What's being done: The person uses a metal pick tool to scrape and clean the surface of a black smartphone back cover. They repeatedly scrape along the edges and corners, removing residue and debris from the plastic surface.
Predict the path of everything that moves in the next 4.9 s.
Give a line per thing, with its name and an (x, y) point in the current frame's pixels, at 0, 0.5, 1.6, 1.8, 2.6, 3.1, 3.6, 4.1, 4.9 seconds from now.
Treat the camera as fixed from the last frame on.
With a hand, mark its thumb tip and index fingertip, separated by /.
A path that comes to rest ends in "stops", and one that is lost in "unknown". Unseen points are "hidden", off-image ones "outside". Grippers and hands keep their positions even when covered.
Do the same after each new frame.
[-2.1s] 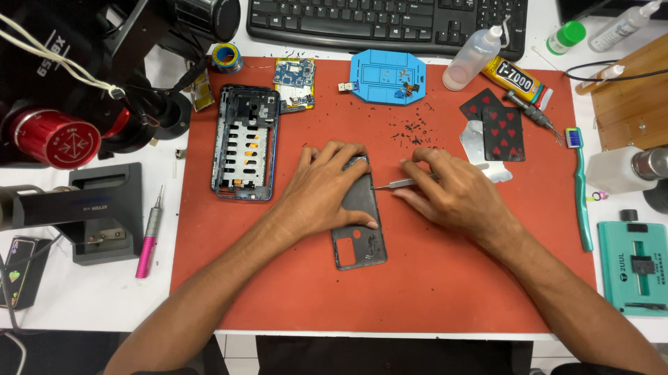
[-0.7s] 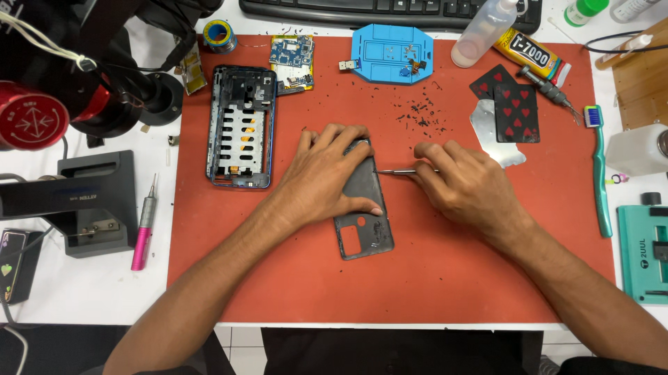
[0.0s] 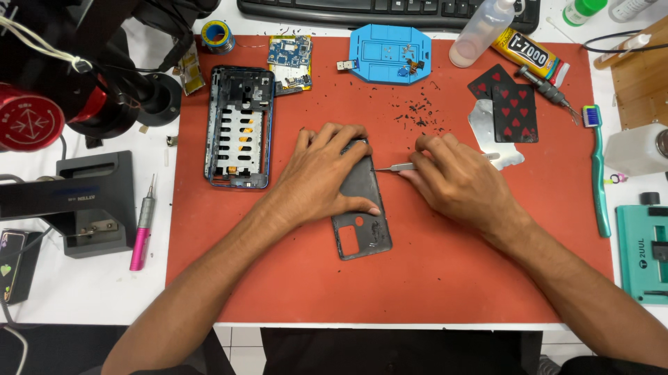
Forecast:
metal pick tool: (434, 164) (435, 164) (433, 169) (434, 164) (440, 180) (444, 195) (438, 199) (436, 199) (447, 200)
left hand: (372, 212)/(369, 156) (372, 212)/(371, 157) (371, 212)/(370, 157) (371, 212)/(370, 157) (379, 188)/(372, 186) (383, 220)/(371, 208) (376, 217)/(369, 212) (377, 212)/(370, 211) (387, 189)/(388, 187)
right hand: (405, 164)/(419, 162) (407, 163)/(420, 162) (414, 156)/(423, 176) (404, 159)/(409, 160) (404, 183)/(396, 175) (393, 208)/(411, 203) (391, 210)/(415, 211) (389, 205)/(413, 209) (406, 189)/(403, 186)

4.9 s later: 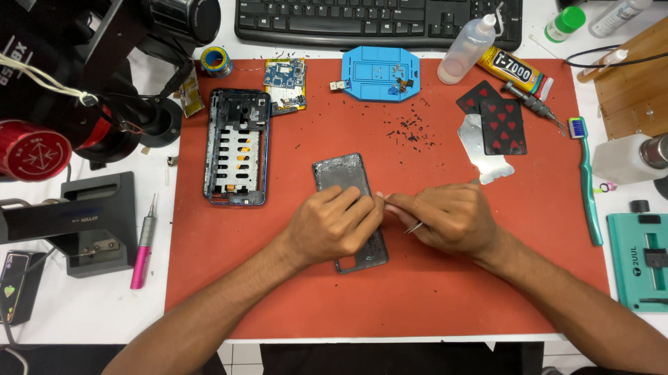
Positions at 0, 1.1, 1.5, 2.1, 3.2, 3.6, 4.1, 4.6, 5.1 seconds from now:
black smartphone back cover: (350, 214) (351, 215) (354, 214) (352, 214) (382, 214) stops
metal pick tool: (436, 214) (465, 149) (474, 187) (467, 149) (407, 197) (399, 193) (398, 191) (400, 193) (397, 186)
left hand: (377, 203)/(379, 202) (358, 179)/(339, 168) (361, 176)/(336, 155) (349, 179)/(347, 157) (338, 213)/(327, 190) (341, 211)/(323, 194) stops
right hand: (396, 204)/(394, 201) (439, 144)/(436, 133) (444, 217)/(441, 205) (439, 144)/(437, 133) (383, 194)/(382, 197) (380, 189)/(377, 196) (377, 186)/(373, 194) (382, 188)/(377, 194) (376, 182)/(371, 191)

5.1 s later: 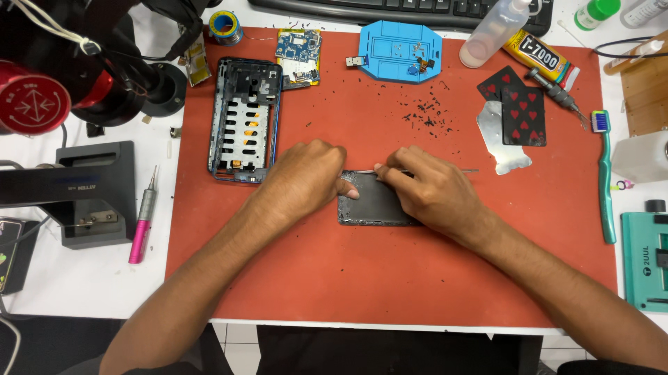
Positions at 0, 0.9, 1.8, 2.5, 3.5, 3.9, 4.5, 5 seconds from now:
black smartphone back cover: (394, 198) (395, 198) (394, 215) (392, 230) (382, 216) (369, 217) (364, 225) (364, 226)
metal pick tool: (411, 171) (411, 163) (430, 159) (436, 162) (445, 155) (448, 161) (441, 163) (444, 165)
left hand: (352, 194)/(332, 175) (350, 192)/(330, 178) (336, 223)/(340, 174) (355, 217)/(358, 177) (372, 163)/(385, 151) (363, 158)/(388, 155) (370, 169)/(383, 163) (378, 177)/(381, 167)
right hand: (389, 165)/(382, 175) (398, 167)/(391, 166) (407, 161)/(409, 156) (410, 168)/(420, 158) (427, 162)/(431, 154) (428, 163)/(437, 160) (415, 165)/(434, 164) (420, 167)/(441, 173)

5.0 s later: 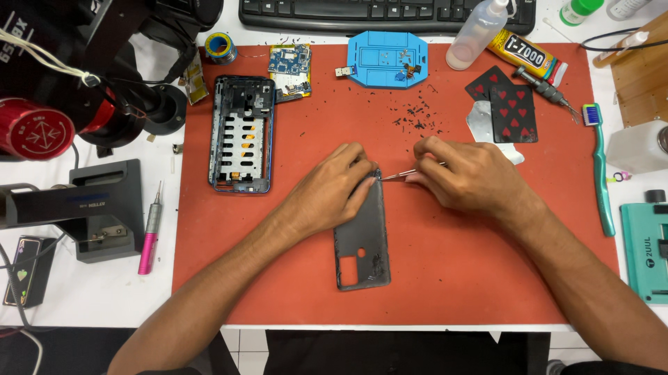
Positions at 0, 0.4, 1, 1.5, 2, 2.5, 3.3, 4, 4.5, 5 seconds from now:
black smartphone back cover: (360, 229) (358, 228) (354, 228) (355, 226) (360, 234) (365, 230) (363, 225) (378, 231) (366, 207) (345, 223)
metal pick tool: (434, 166) (434, 166) (432, 165) (431, 169) (433, 172) (434, 172) (434, 165) (434, 167) (440, 153) (434, 174)
left hand: (371, 181)/(374, 171) (383, 204)/(374, 170) (383, 199)/(371, 177) (356, 207)/(358, 163) (353, 196)/(350, 183) (352, 214)/(335, 178) (355, 191)/(352, 168) (369, 207)/(370, 170) (371, 172)/(365, 145) (365, 185)/(370, 162)
right hand: (411, 169)/(432, 173) (413, 167)/(428, 171) (407, 173)/(424, 165) (406, 177)/(416, 167) (413, 171)/(426, 179) (415, 170)/(430, 177) (413, 172)/(422, 166) (417, 171)/(429, 166) (421, 159)/(424, 149) (424, 176)/(433, 176)

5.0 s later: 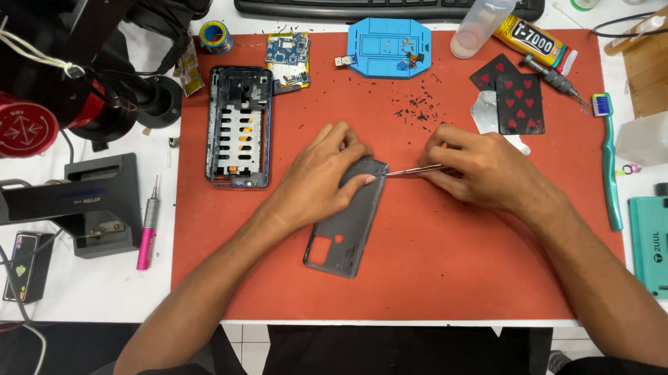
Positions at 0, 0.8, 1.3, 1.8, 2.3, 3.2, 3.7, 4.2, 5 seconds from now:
black smartphone back cover: (345, 217) (347, 217) (329, 206) stops
left hand: (366, 178)/(370, 155) (375, 216)/(367, 173) (356, 215)/(368, 174) (360, 210)/(369, 174) stops
right hand: (426, 169)/(435, 169) (425, 171)/(437, 168) (414, 179)/(425, 167) (413, 179)/(426, 174) (413, 177)/(426, 171) (408, 179)/(422, 179) (409, 177)/(416, 173) (410, 170)/(414, 166) (416, 170)/(429, 180)

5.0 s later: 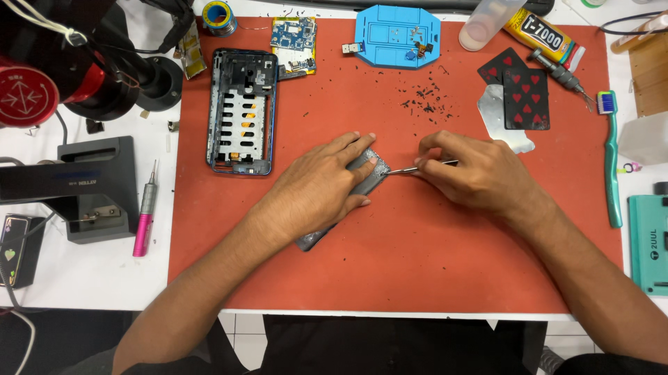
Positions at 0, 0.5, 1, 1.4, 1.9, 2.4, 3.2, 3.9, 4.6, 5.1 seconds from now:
black smartphone back cover: (331, 197) (330, 197) (331, 197) (332, 197) (331, 197) (330, 197) (330, 196) (332, 197) (328, 190) (327, 169)
left hand: (364, 201)/(373, 165) (365, 200)/(374, 165) (366, 202)/(373, 167) (365, 201)/(373, 166) (364, 200)/(374, 163) (363, 200)/(372, 163) (364, 199)/(373, 163) (364, 199)/(373, 164) (360, 198)/(374, 166) (345, 194)/(371, 174)
right hand: (423, 161)/(436, 172) (417, 162)/(431, 169) (415, 164)/(426, 164) (417, 166)/(424, 157) (419, 164)/(429, 163) (421, 166)/(436, 166) (419, 166)/(427, 165) (419, 164)/(434, 167) (420, 161)/(418, 160) (415, 171)/(416, 166)

